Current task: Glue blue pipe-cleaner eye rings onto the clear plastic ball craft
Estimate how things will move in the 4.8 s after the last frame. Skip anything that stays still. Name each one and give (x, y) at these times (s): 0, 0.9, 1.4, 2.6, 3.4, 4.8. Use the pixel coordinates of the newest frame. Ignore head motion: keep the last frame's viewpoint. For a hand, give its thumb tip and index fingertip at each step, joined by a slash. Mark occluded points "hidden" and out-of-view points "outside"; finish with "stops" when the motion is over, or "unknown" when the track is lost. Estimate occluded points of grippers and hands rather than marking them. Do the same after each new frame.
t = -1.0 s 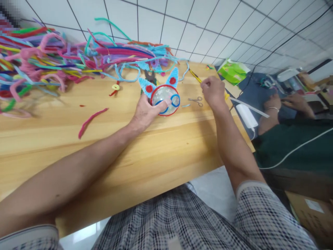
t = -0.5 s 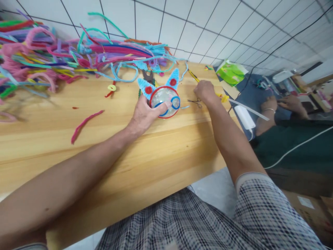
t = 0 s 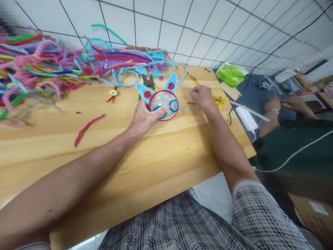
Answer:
clear plastic ball craft with blue ears and eye rings: (163, 105) (164, 105) (172, 106) (171, 106) (170, 107) (165, 105)
left hand: (169, 107)/(158, 99) (172, 107)/(158, 98) (171, 108)/(164, 96) (179, 122)/(163, 96) (176, 123)/(162, 100) (174, 120)/(156, 95)
right hand: (192, 92)/(188, 93) (181, 95)/(181, 89) (176, 114)/(173, 95) (176, 115)/(175, 95) (175, 115)/(174, 98) (173, 113)/(170, 95)

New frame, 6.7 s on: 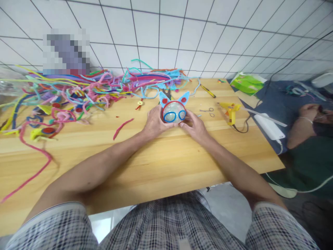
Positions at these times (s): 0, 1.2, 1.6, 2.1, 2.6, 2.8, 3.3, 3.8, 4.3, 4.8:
clear plastic ball craft with blue ears and eye rings: (174, 112) (173, 109) (173, 110) (161, 102) (170, 104) stops
left hand: (176, 124)/(166, 111) (176, 121)/(165, 107) (176, 120)/(166, 107) (164, 106)/(153, 100) (173, 112)/(160, 100) (177, 109)/(164, 97) (177, 110)/(163, 96) (177, 112)/(163, 95) (174, 116)/(160, 96) (166, 115)/(164, 98)
right hand: (178, 124)/(179, 109) (223, 115)/(229, 116) (227, 120)/(234, 117) (182, 115)/(183, 110) (179, 112)/(177, 109) (177, 113)/(177, 106) (175, 112)/(176, 101) (175, 112)/(177, 98) (175, 115)/(180, 99) (182, 116)/(180, 106)

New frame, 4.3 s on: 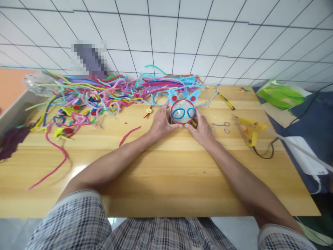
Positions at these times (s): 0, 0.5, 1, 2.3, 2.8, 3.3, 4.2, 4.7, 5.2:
short pink pipe cleaner: (129, 133) (129, 133) (129, 133) (129, 133) (129, 133) (129, 133) (162, 142) (170, 143) (173, 140)
left hand: (182, 127)/(171, 103) (175, 125)/(175, 106) (182, 127)/(178, 105) (185, 127)/(175, 100) (164, 101)/(161, 82) (198, 166)/(198, 156) (156, 141)/(155, 142) (165, 143)/(163, 146) (166, 146)/(162, 148)
right hand: (184, 125)/(191, 108) (192, 127)/(191, 116) (185, 126)/(192, 111) (189, 125)/(196, 108) (197, 122)/(192, 122) (174, 148)/(173, 144) (169, 140)/(167, 135) (177, 139)/(175, 142) (179, 139)/(182, 132)

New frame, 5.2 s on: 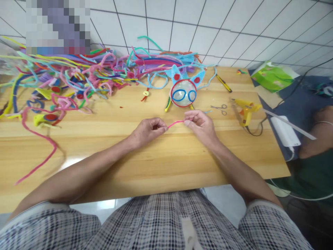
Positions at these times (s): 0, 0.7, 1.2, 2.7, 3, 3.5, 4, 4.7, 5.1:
short pink pipe cleaner: (176, 122) (182, 128) (173, 132) (173, 128) (169, 128) (168, 129) (173, 136) (173, 135) (173, 133)
left hand: (169, 129)/(163, 132) (173, 138)/(169, 138) (169, 133)/(170, 134) (165, 128)/(166, 130) (167, 127)/(167, 130) (164, 129)/(167, 131) (167, 122)/(165, 125) (167, 123)/(163, 127) (167, 121)/(165, 124)
right hand: (181, 121)/(183, 114) (176, 125)/(177, 127) (176, 130)/(174, 134) (176, 129)/(171, 126) (172, 126)/(170, 129) (172, 126)/(170, 129) (162, 125)/(167, 127) (163, 125)/(167, 129) (163, 126)/(170, 129)

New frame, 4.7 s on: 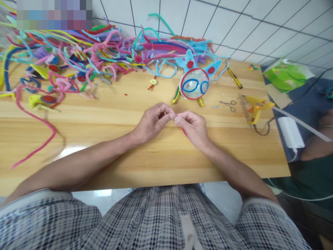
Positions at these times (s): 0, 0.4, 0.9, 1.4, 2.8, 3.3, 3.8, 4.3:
short pink pipe cleaner: (183, 128) (182, 125) (183, 129) (182, 132) (179, 133) (174, 133) (182, 138) (183, 132)
left hand: (177, 115)/(170, 119) (178, 112)/(173, 116) (176, 115)/(170, 119) (177, 115)/(172, 118) (182, 116)/(176, 117) (180, 117)/(172, 122) (182, 124)/(173, 122) (185, 114)/(177, 118)
right hand: (172, 117)/(174, 122) (172, 117)/(177, 122) (170, 119)/(175, 123) (170, 120)/(175, 123) (172, 120)/(179, 124) (171, 122)/(176, 125) (172, 124)/(177, 126) (176, 121)/(177, 122)

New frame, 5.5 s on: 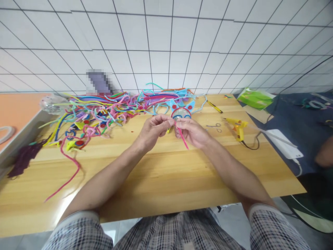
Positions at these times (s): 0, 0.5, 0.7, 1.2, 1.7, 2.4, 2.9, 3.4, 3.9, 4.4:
short pink pipe cleaner: (182, 135) (182, 135) (178, 136) (179, 135) (171, 137) (171, 127) (179, 132) (176, 139) (181, 136) (174, 127)
left hand: (181, 122)/(171, 125) (177, 119)/(172, 124) (178, 121)/(171, 126) (176, 117)/(172, 124) (177, 120)/(170, 129) (175, 120)/(167, 125) (176, 118)/(170, 123) (176, 119)/(168, 127) (179, 122)/(170, 125) (179, 124)/(170, 126)

